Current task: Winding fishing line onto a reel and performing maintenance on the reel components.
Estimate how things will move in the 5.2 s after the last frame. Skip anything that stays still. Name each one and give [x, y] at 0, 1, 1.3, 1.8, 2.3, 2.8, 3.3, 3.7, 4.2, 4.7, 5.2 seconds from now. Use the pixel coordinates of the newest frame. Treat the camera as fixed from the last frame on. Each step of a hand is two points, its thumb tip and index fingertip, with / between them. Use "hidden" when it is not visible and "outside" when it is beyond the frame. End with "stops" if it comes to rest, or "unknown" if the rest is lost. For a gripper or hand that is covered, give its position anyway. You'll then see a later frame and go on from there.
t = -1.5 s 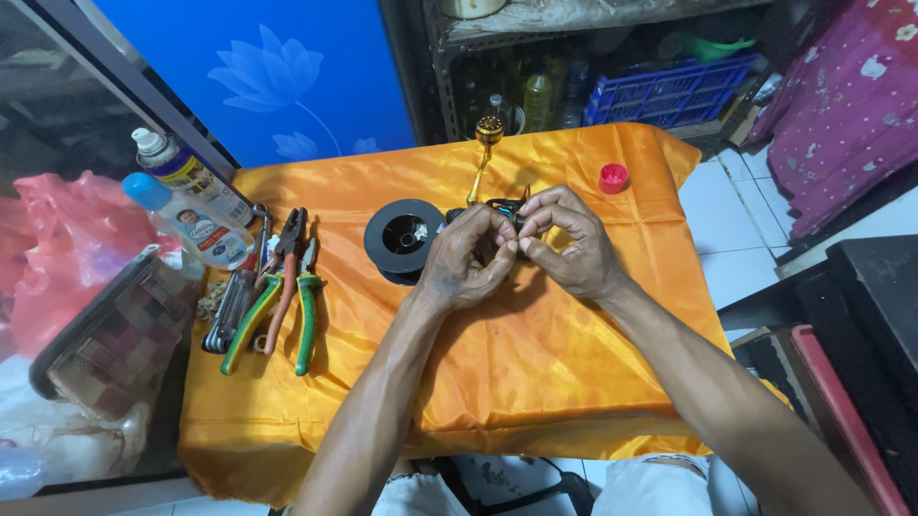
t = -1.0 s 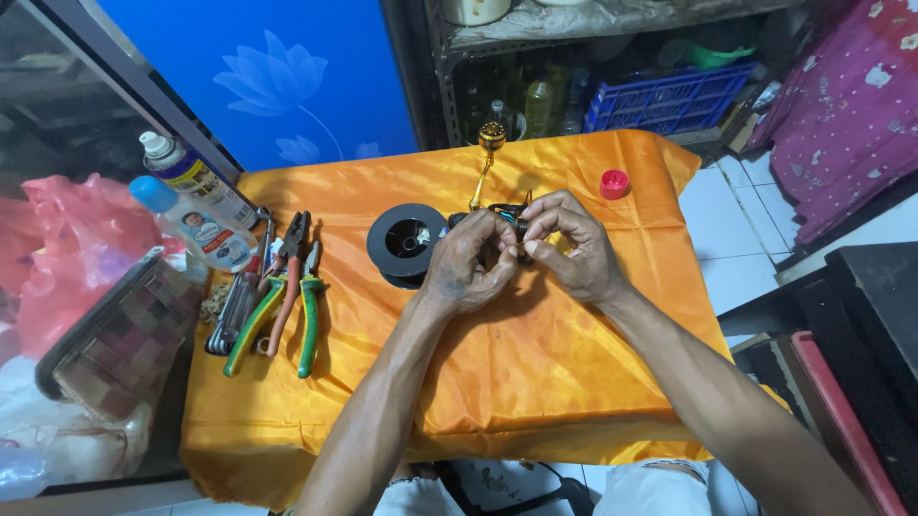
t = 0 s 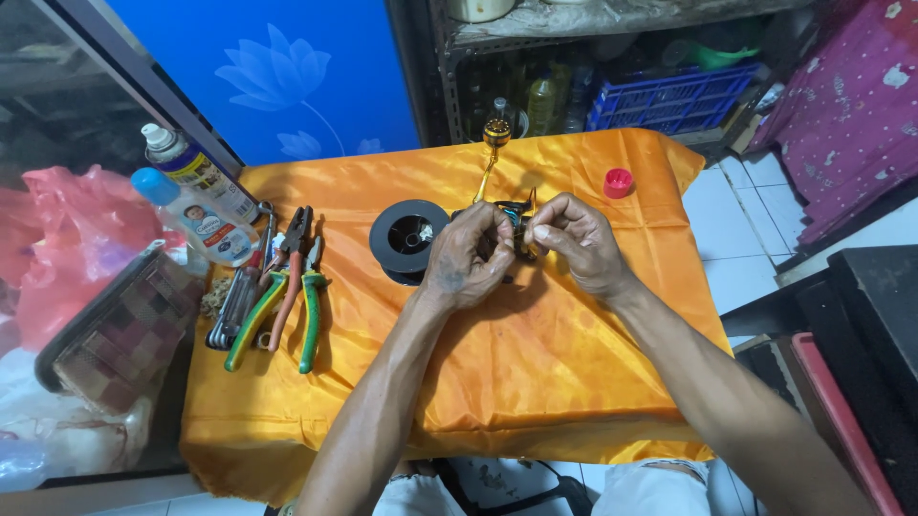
left hand: [513, 239]/[505, 238] [515, 245]/[519, 219] [515, 252]/[522, 216] [525, 265]/[527, 235] [528, 263]/[528, 237] [530, 262]/[528, 236] [529, 263]/[529, 236] [530, 269]/[531, 232] [528, 279]/[530, 230] [523, 270]/[537, 222] [520, 270]/[538, 223]
right hand: [534, 229]/[536, 222] [566, 204]/[568, 194] [561, 199]/[567, 189] [539, 239]/[537, 205] [559, 218]/[539, 205] [540, 226]/[537, 201] [535, 228]/[538, 197] [540, 230]/[539, 194] [561, 223]/[540, 191] [546, 218]/[540, 201] [552, 218]/[539, 207]

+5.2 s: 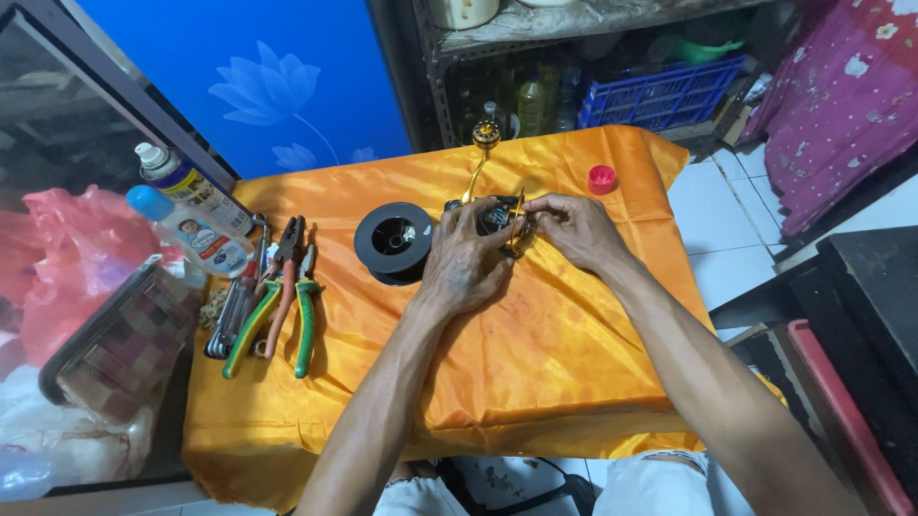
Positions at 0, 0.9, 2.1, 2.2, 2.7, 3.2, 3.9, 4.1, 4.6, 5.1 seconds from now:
left hand: [509, 266]/[523, 220] [515, 255]/[523, 219] [502, 234]/[496, 203] [499, 231]/[496, 204] [501, 232]/[500, 211] [500, 234]/[498, 209] [502, 232]/[503, 208] [499, 231]/[499, 207] [494, 229]/[497, 208] [490, 228]/[494, 209]
right hand: [539, 215]/[525, 205] [524, 247]/[527, 212] [513, 227]/[527, 194] [510, 230]/[526, 197] [510, 237]/[532, 208] stops

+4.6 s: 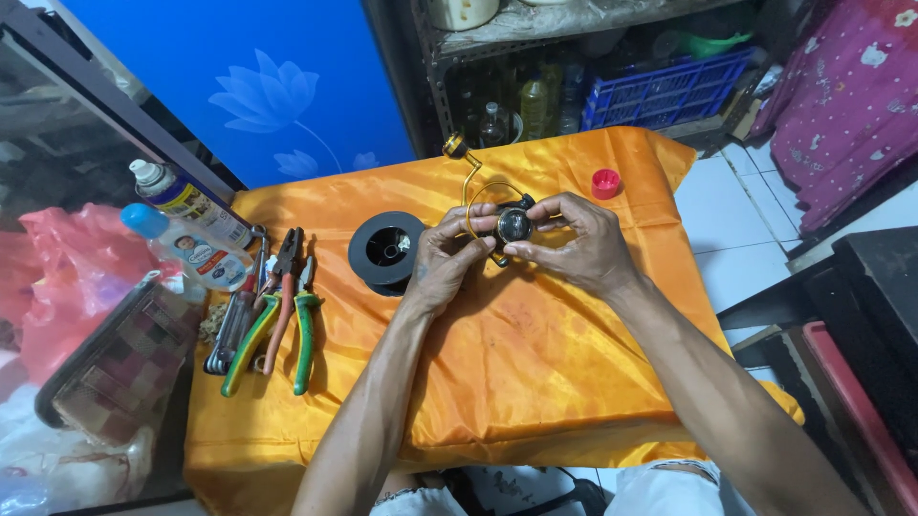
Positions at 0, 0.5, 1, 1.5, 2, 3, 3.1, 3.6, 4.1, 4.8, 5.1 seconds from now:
right hand: [510, 249]/[530, 216] [508, 250]/[530, 221] [506, 245]/[528, 224] [506, 243]/[517, 210] [508, 248]/[523, 214] [505, 250]/[518, 214] [506, 251]/[515, 212] [507, 248]/[510, 216] [504, 249]/[513, 216] [505, 252]/[522, 229] [503, 248]/[517, 227]

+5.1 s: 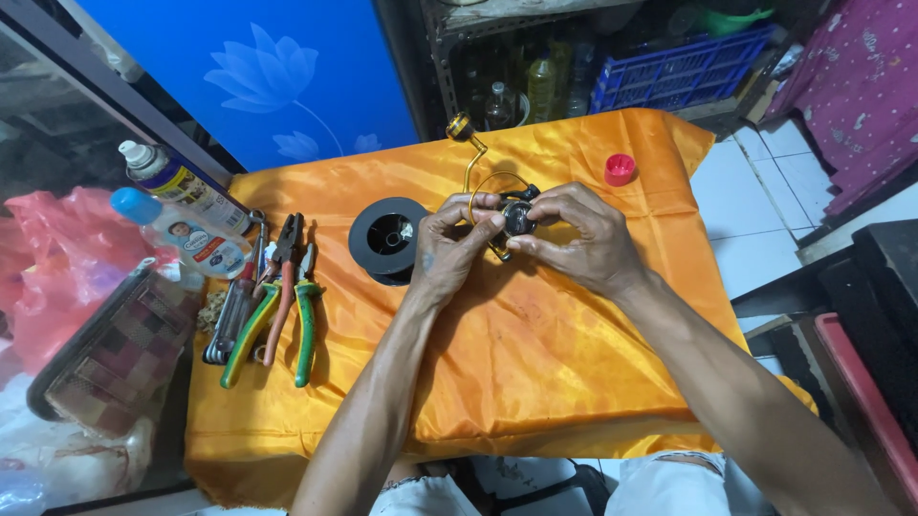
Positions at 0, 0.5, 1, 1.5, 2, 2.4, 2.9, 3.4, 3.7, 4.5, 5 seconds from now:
right hand: [513, 238]/[528, 216] [514, 238]/[527, 215] [511, 236]/[524, 214] [514, 234]/[527, 213] [508, 236]/[523, 213] [515, 235]/[548, 197] [512, 231]/[526, 193] [516, 234]/[534, 203] [517, 232]/[540, 205] [517, 229]/[541, 206] [514, 224]/[539, 197]

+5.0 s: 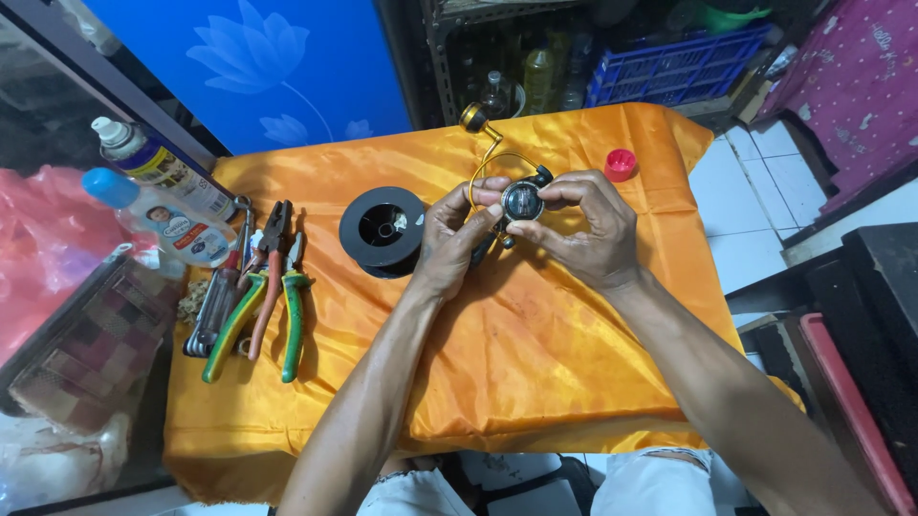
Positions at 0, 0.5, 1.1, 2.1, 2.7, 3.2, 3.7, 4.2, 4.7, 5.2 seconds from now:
black and gold spinning fishing reel: [516, 202] [518, 201] [519, 202] [517, 200] [517, 200] [518, 200] [522, 199] [529, 205] [535, 204] [516, 195]
left hand: [502, 212]/[503, 203] [496, 213]/[504, 193] [499, 217]/[507, 190] [499, 215]/[481, 161] [493, 217]/[505, 192] [505, 217]/[494, 182] [510, 216]/[510, 194] [518, 224]/[512, 203] [525, 224]/[517, 206] [513, 222]/[530, 200]
right hand: [514, 219]/[541, 191] [519, 219]/[540, 176] [516, 219]/[535, 177] [518, 219]/[533, 178] [518, 220]/[533, 178] [519, 218]/[537, 184] [523, 220]/[537, 184] [528, 227]/[549, 193] [536, 226]/[556, 199] [536, 221]/[541, 200]

